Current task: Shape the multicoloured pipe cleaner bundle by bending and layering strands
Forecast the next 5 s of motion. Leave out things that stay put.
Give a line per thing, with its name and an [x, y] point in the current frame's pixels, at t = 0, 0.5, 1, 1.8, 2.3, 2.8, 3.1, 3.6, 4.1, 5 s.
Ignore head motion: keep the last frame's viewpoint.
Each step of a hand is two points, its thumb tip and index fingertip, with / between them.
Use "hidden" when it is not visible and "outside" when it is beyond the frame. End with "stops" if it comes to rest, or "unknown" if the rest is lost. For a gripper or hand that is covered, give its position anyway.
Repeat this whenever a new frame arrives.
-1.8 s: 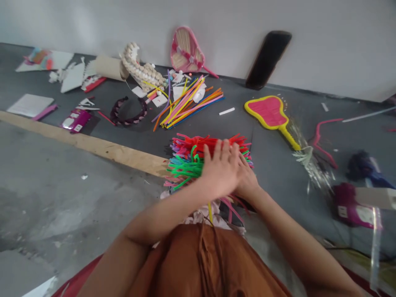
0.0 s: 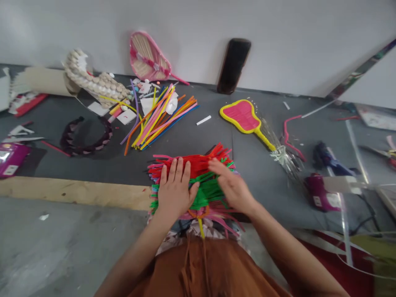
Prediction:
multicoloured pipe cleaner bundle: [195, 183] [194, 185] [195, 185] [196, 184] [197, 185] [195, 185] [195, 187] [196, 185] [194, 183] [198, 192]
left hand: [196, 181]/[188, 161] [198, 182]/[193, 162] [198, 181]/[192, 162] [198, 182]/[191, 162] [207, 187]/[194, 159] [208, 188]/[194, 159] [209, 188]/[195, 160] [208, 186]/[197, 159] [207, 187]/[186, 158] [184, 203]/[169, 163]
right hand: [219, 176]/[209, 163] [208, 166]/[210, 165] [217, 184]/[213, 181] [227, 164]/[228, 163] [207, 167]/[208, 163] [218, 169]/[211, 162] [214, 168]/[214, 168] [233, 152]/[225, 150] [196, 181]/[201, 155] [230, 160]/[222, 137]

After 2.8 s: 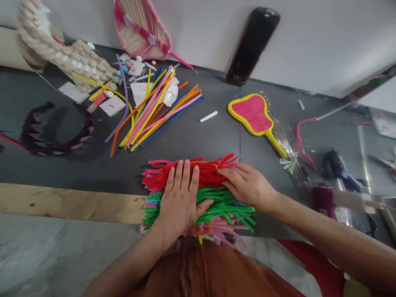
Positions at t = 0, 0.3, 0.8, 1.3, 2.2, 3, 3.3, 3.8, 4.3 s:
multicoloured pipe cleaner bundle: [197, 196] [196, 198] [197, 196] [195, 193] [202, 208] [200, 197] [200, 196] [199, 194] [199, 193]
left hand: [211, 198]/[196, 166] [212, 199]/[198, 166] [211, 197]/[199, 166] [210, 197]/[187, 164] [185, 220]/[168, 174] [208, 226]/[203, 191] [204, 221]/[205, 193] [203, 227]/[215, 209] [203, 228]/[217, 212]
right hand: [225, 179]/[215, 171] [219, 178]/[219, 178] [246, 164]/[234, 158] [198, 192]/[204, 159] [246, 179]/[237, 148] [232, 219]/[226, 203] [219, 219]/[217, 220] [230, 207]/[225, 210] [250, 200]/[242, 201]

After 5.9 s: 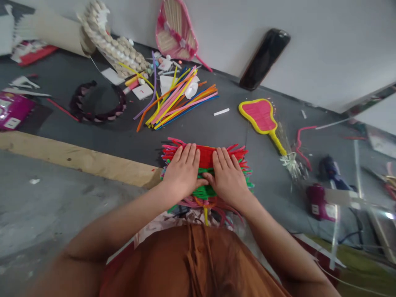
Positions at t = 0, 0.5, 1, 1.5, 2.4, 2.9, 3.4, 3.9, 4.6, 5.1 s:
left hand: [205, 175]/[200, 149] [197, 180]/[195, 156] [183, 170]/[182, 169] [179, 170]/[179, 173] [185, 167]/[187, 169] [182, 168]/[182, 170] [171, 163]/[186, 162] [200, 160]/[208, 157] [180, 169]/[182, 173] [274, 230]/[270, 218]
right hand: [207, 167]/[213, 149] [209, 173]/[219, 154] [208, 174]/[216, 153] [208, 174]/[204, 165] [205, 172]/[203, 174] [195, 168]/[197, 170] [201, 168]/[199, 165] [212, 159]/[214, 155] [218, 156]/[212, 151] [216, 156]/[211, 152]

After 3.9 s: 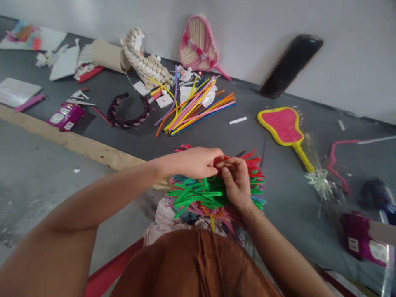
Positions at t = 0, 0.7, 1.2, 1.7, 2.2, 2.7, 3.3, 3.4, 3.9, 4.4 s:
multicoloured pipe cleaner bundle: [215, 183] [219, 184] [219, 184] [217, 185] [214, 181] [214, 182] [215, 183] [216, 183] [220, 181] [222, 178]
left hand: [211, 169]/[219, 166] [192, 175]/[193, 179] [284, 257]/[282, 243] [213, 187]/[207, 165] [209, 186]/[204, 165] [193, 180]/[197, 174] [188, 169]/[190, 174] [194, 174]/[197, 174] [227, 183]/[225, 159] unknown
right hand: [223, 169]/[226, 164] [230, 166]/[224, 160] [228, 166]/[224, 161] [235, 164]/[231, 159] [219, 184]/[213, 172] [220, 187]/[208, 182] [218, 187]/[207, 182] [217, 186]/[208, 181] [219, 183]/[216, 169] [192, 171]/[203, 151]

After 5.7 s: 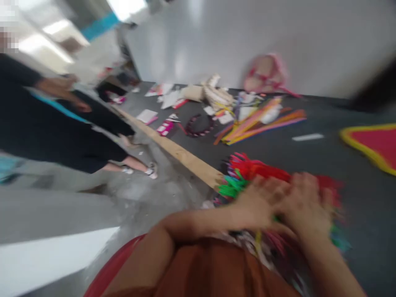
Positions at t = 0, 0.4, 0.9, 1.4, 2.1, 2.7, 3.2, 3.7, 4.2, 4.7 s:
multicoloured pipe cleaner bundle: [275, 196] [271, 192] [271, 190] [276, 189] [271, 190] stops
left hand: [290, 233]/[292, 192] [262, 193]/[265, 173] [259, 191]/[266, 172] [262, 196]/[278, 192] [266, 225]/[281, 211] [261, 216]/[268, 213] [264, 213]/[264, 188] [256, 195]/[255, 175] [249, 195]/[252, 179] [246, 193]/[250, 181]
right hand: [271, 201]/[265, 177] [355, 208]/[375, 189] [246, 205]/[270, 185] [334, 253]/[320, 234] [302, 213]/[293, 214] [258, 203]/[252, 185] [270, 195]/[277, 176] [269, 194]/[277, 176] [268, 199]/[255, 181] [266, 197]/[253, 180]

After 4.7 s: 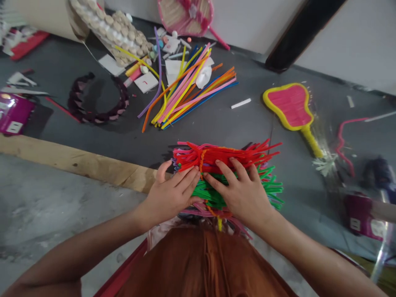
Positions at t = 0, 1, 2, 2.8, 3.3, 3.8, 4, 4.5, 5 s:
left hand: [201, 196]/[201, 177] [205, 191]/[199, 174] [190, 175]/[195, 171] [192, 180]/[201, 174] [193, 188]/[201, 180] [218, 201]/[209, 163] [214, 203]/[207, 162] [215, 200]/[198, 158] [213, 196]/[198, 158]
right hand: [219, 189]/[203, 174] [215, 190]/[202, 174] [214, 190]/[202, 175] [214, 191]/[202, 174] [213, 191]/[201, 175] [209, 197]/[203, 175] [210, 195]/[203, 175] [218, 188]/[217, 165] [226, 195]/[236, 166]

